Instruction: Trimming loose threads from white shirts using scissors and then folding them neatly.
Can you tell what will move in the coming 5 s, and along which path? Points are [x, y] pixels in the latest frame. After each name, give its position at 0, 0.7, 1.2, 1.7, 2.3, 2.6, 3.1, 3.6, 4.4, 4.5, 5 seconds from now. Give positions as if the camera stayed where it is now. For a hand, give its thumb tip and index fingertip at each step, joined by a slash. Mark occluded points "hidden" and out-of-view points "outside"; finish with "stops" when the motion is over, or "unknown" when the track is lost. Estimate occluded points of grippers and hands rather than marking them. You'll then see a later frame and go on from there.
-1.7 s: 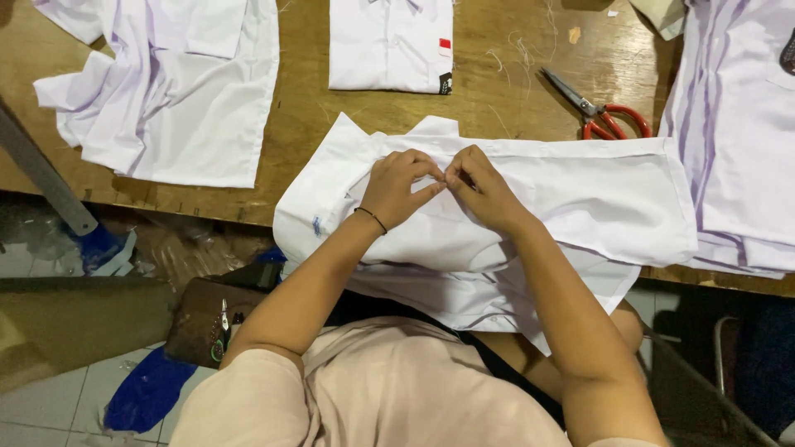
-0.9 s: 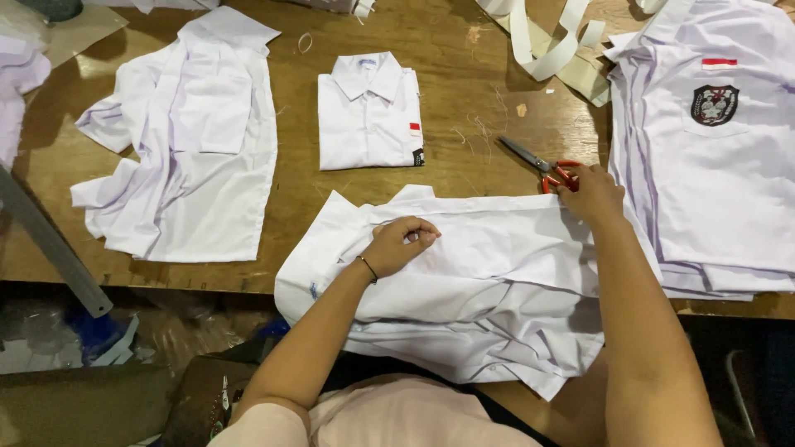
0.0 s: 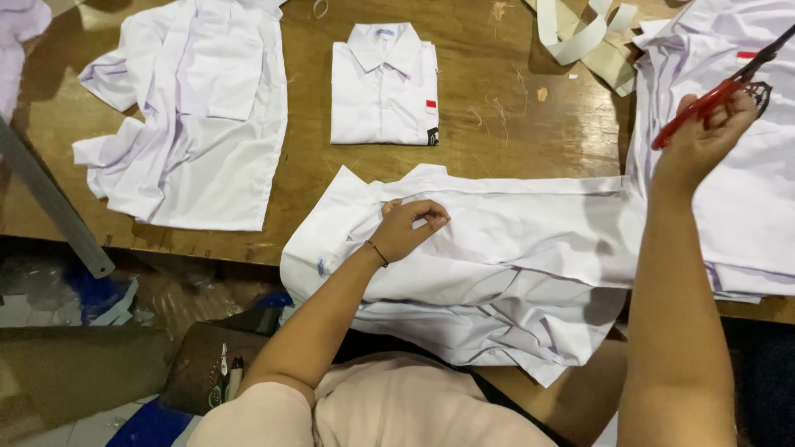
red-handled scissors: [730, 87] [511, 253] [501, 245] [500, 244] [502, 244] [494, 244] [472, 245] [473, 247] [521, 270] [517, 268] [500, 267]
white shirt with crest and flag patch: [466, 261] [469, 260] [468, 258] [467, 259] [465, 259] [463, 259] [461, 258] [460, 258] [451, 257] stops
left hand: [445, 220]/[446, 223] [441, 211]/[440, 214] [435, 215]/[440, 214] [437, 213]/[440, 217] [429, 211]/[436, 213] [420, 194]/[420, 195] [419, 195]/[419, 195] [419, 195]/[419, 196] [310, 170]/[317, 159] [304, 172]/[310, 159] [360, 203]/[366, 194]
right hand: [699, 100]/[720, 95] [512, 274]/[531, 249] [505, 264]/[522, 243] [505, 264]/[521, 245] [508, 264]/[525, 246] [497, 266]/[516, 240] [482, 268]/[497, 244] [488, 267]/[499, 247] [533, 290]/[522, 281] [530, 287]/[524, 291] [515, 283]/[507, 281]

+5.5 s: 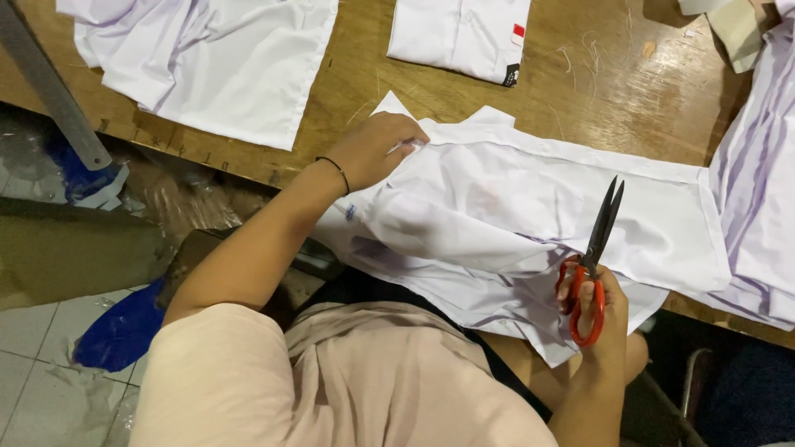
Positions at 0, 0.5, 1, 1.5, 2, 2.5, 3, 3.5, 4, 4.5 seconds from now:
red-handled scissors: [590, 263] [589, 261] [552, 253] [546, 251] [549, 254] [554, 261] [563, 269] [634, 191] [621, 103] [619, 87]
white shirt with crest and flag patch: [507, 227] [507, 226] [505, 225] [503, 224] [507, 226] [517, 224] [538, 230] [537, 232] [543, 228] [546, 226]
left hand: [409, 144]/[424, 145] [405, 165]/[404, 167] [411, 171]/[411, 153] [408, 144]/[406, 144] [389, 185]/[388, 163] [389, 179]/[383, 177] [428, 170]/[411, 180] [461, 180]/[457, 169] [456, 180]/[458, 172] [454, 179]/[459, 172]
right hand: [588, 279]/[569, 268] [585, 275]/[568, 265] [534, 277]/[558, 251] [527, 276]/[553, 249] [534, 279]/[556, 256] [540, 284]/[561, 263] [556, 295]/[572, 267] [633, 221]/[661, 198] [635, 123]/[643, 104] [642, 104]/[640, 94]

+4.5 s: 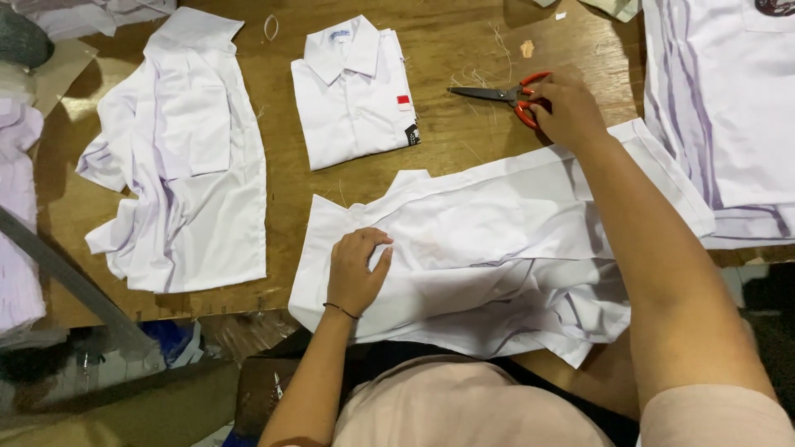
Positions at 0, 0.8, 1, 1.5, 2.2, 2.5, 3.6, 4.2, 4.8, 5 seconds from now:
white shirt with crest and flag patch: [487, 255] [494, 253] [495, 251] [497, 249] [473, 235] [476, 238] [475, 246] [468, 246] [457, 247] [452, 245]
left hand: [387, 251]/[390, 243] [390, 250]/[393, 243] [383, 247]/[386, 235] [321, 257]/[301, 236] [286, 208]/[286, 215] [340, 216]/[334, 192] [439, 223]/[426, 216] [440, 218]/[444, 219] [429, 210]/[433, 212] [427, 206]/[433, 208]
right hand: [535, 106]/[531, 98] [633, 160]/[658, 138] [644, 170]/[670, 149] [691, 138]/[696, 156] [666, 107]/[671, 120] [599, 138]/[602, 125] [484, 215]/[479, 215] [505, 178]/[502, 172] [537, 121]/[544, 97] [541, 114]/[545, 96]

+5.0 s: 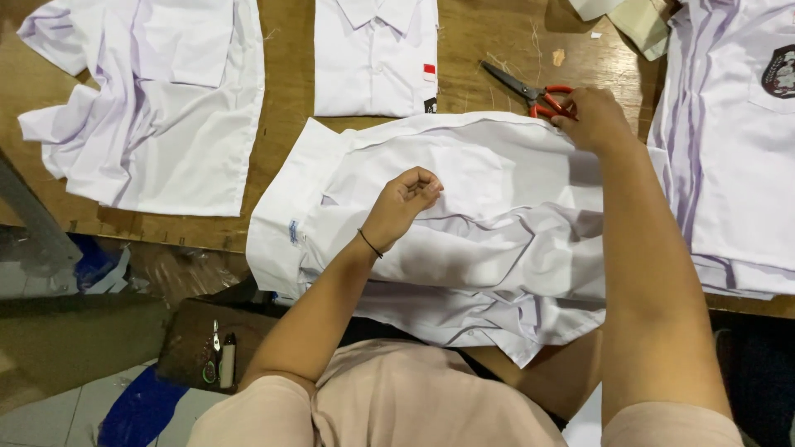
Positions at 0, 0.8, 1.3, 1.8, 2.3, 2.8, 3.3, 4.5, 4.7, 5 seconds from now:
red-handled scissors: [537, 96] [621, 85] [519, 220] [517, 220] [514, 218] [550, 170] [534, 80] stops
left hand: [438, 183]/[441, 187] [431, 186]/[434, 187] [428, 182]/[432, 183] [429, 184]/[432, 183] [429, 185]/[431, 184] [392, 178]/[392, 173] [255, 162]/[252, 160] [393, 179]/[390, 178] [384, 161]/[377, 165] [372, 163]/[363, 166]
right hand: [557, 124]/[565, 108] [623, 113]/[646, 104] [530, 245]/[543, 216] [526, 244]/[543, 216] [526, 241]/[541, 214] [551, 198]/[570, 173] [533, 100]/[553, 82] [504, 123]/[507, 103] [424, 212]/[430, 181] [416, 182]/[418, 170]

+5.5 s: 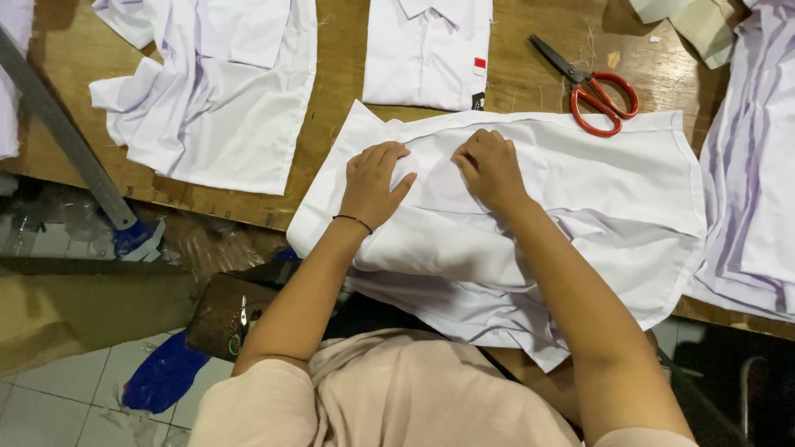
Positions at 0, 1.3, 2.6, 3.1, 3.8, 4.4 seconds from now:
white shirt with crest and flag patch: [494, 228] [500, 235] [513, 239] [515, 227] [532, 231] [521, 245]
left hand: [414, 174]/[407, 156] [342, 149]/[343, 156] [555, 232]/[558, 195] [501, 187]/[516, 185] [488, 219]/[494, 199] [358, 213]/[343, 173]
right hand: [454, 159]/[457, 160] [584, 192]/[608, 204] [615, 236]/[627, 225] [674, 239]/[673, 231] [731, 265]/[733, 259] [718, 281]/[743, 249]

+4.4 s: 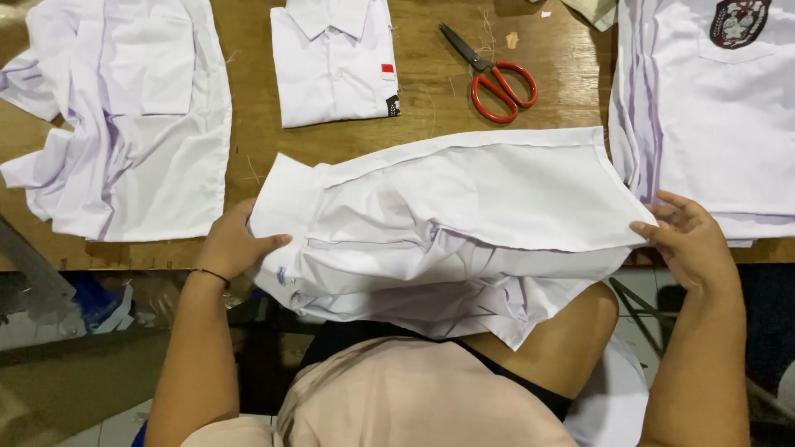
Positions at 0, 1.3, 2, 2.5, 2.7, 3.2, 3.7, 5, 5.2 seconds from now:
white shirt with crest and flag patch: [447, 236] [433, 228] [404, 236] [411, 231] [413, 230] [421, 241] [413, 236] [389, 220] [389, 220]
left hand: [289, 239]/[270, 203] [214, 186]/[224, 177] [278, 251]/[326, 220] [283, 273]/[305, 231] [291, 265]/[309, 233] [366, 168]/[357, 130] [364, 173]/[354, 145] [357, 138]/[347, 103] [355, 153]/[353, 121]
right hand: [639, 229]/[656, 194] [679, 167]/[678, 157] [533, 241]/[539, 199] [533, 242]/[537, 242] [544, 246]/[549, 242] [581, 236]/[584, 226] [635, 197]/[642, 194] [573, 213]/[571, 206] [569, 213]/[566, 206]

